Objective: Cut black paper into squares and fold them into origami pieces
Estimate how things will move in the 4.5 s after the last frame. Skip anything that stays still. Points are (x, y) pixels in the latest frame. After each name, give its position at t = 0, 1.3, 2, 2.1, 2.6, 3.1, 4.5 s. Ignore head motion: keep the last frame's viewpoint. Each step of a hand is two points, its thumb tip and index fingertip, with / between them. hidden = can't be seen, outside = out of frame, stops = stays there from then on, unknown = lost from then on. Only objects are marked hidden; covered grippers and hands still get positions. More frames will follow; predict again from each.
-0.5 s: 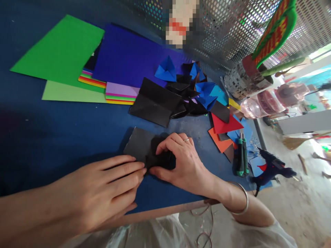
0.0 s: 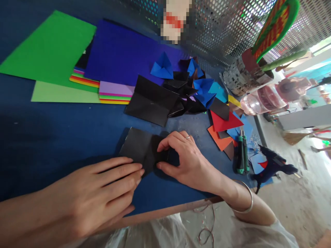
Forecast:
black origami paper: (143, 151) (143, 151) (143, 151) (143, 151) (145, 155) (140, 159) (147, 155)
left hand: (135, 202)/(139, 193) (137, 197)/(137, 192) (134, 201)/(136, 194) (134, 200)/(135, 193) (113, 177)/(144, 180) (114, 168)/(131, 186) (137, 161)/(135, 165)
right hand: (162, 162)/(159, 153) (145, 170)/(154, 151) (167, 161)/(159, 152) (169, 159)/(159, 152) (171, 157)/(157, 156) (165, 163)/(141, 172) (155, 181)/(137, 185)

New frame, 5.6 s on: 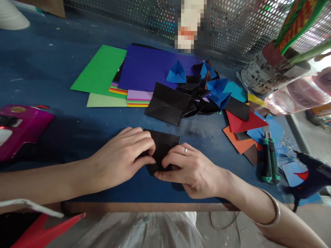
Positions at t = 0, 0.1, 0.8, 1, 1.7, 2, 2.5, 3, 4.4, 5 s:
left hand: (155, 152)/(148, 158) (155, 152)/(149, 158) (152, 152)/(148, 157) (152, 151)/(147, 150) (143, 141)/(140, 140) (139, 136)/(139, 139) (131, 175)/(148, 172) (130, 170)/(147, 163) (130, 167)/(143, 157) (135, 185)/(151, 176)
right hand: (174, 170)/(154, 176) (176, 168)/(153, 172) (171, 171)/(150, 174) (170, 170)/(150, 173) (171, 170)/(150, 174) (169, 171)/(149, 174) (167, 173)/(149, 173) (168, 173)/(149, 172) (160, 183)/(154, 180) (178, 151)/(174, 156)

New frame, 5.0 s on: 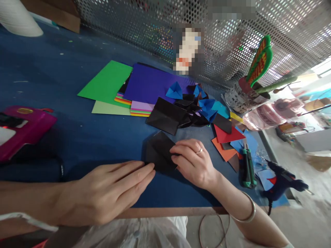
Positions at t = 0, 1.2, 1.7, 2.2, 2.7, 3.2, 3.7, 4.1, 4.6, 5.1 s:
black origami paper: (161, 153) (162, 169) (160, 165) stops
left hand: (136, 188)/(150, 180) (143, 198)/(152, 198) (136, 205)/(149, 203) (135, 202)/(150, 203) (143, 200)/(162, 195) (143, 196)/(160, 194) (150, 211)/(161, 193) (152, 210)/(161, 193) (152, 213)/(162, 197) (152, 212)/(161, 197)
right hand: (176, 156)/(172, 162) (168, 191)/(168, 188) (162, 176)/(167, 177) (162, 172)/(169, 176) (162, 173)/(170, 174) (161, 174)/(170, 175) (160, 174)/(170, 174) (161, 174)/(171, 173) (161, 175)/(172, 167) (176, 171)/(176, 164)

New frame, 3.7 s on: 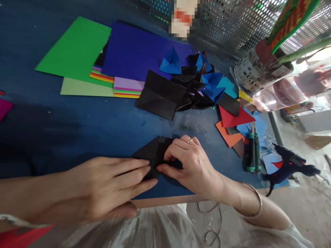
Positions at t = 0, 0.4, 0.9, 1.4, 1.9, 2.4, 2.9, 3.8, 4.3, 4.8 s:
left hand: (143, 207)/(157, 184) (145, 207)/(156, 185) (146, 207)/(158, 187) (145, 207)/(157, 188) (144, 209)/(154, 189) (145, 207)/(155, 189) (143, 202)/(155, 188) (134, 168)/(155, 156) (131, 161)/(143, 151) (127, 175)/(143, 172)
right hand: (156, 163)/(167, 163) (157, 164)/(168, 163) (157, 165)/(169, 156) (173, 160)/(173, 153) (160, 169)/(166, 153) (168, 165)/(170, 155) (183, 156)/(176, 152) (188, 144)/(172, 151) (172, 156)/(165, 163) (164, 167)/(161, 169)

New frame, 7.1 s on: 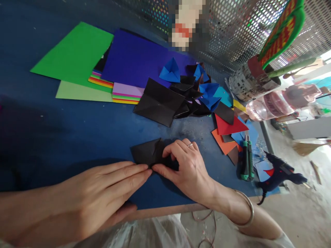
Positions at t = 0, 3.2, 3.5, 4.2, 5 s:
black origami paper: (152, 152) (150, 156) (151, 157) (156, 157) (165, 117)
right hand: (150, 163)/(164, 159) (176, 164)/(168, 152) (175, 164)/(167, 149) (171, 142)/(166, 143) (161, 127)/(171, 107)

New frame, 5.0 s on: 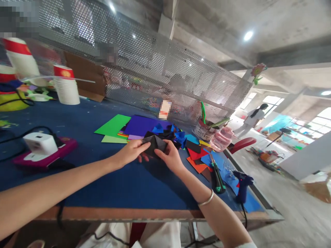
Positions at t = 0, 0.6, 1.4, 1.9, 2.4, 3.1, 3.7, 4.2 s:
left hand: (156, 144)/(151, 151) (155, 153)/(150, 155) (154, 151)/(150, 153) (153, 144)/(151, 142) (154, 148)/(150, 150) (154, 151)/(146, 155) (151, 153)/(153, 150) (147, 151)/(157, 146)
right hand: (153, 150)/(159, 143) (157, 150)/(159, 146) (154, 150)/(155, 152) (154, 151)/(156, 151) (156, 150)/(157, 149) (159, 151)/(162, 150) (156, 153)/(158, 151) (155, 153)/(157, 154)

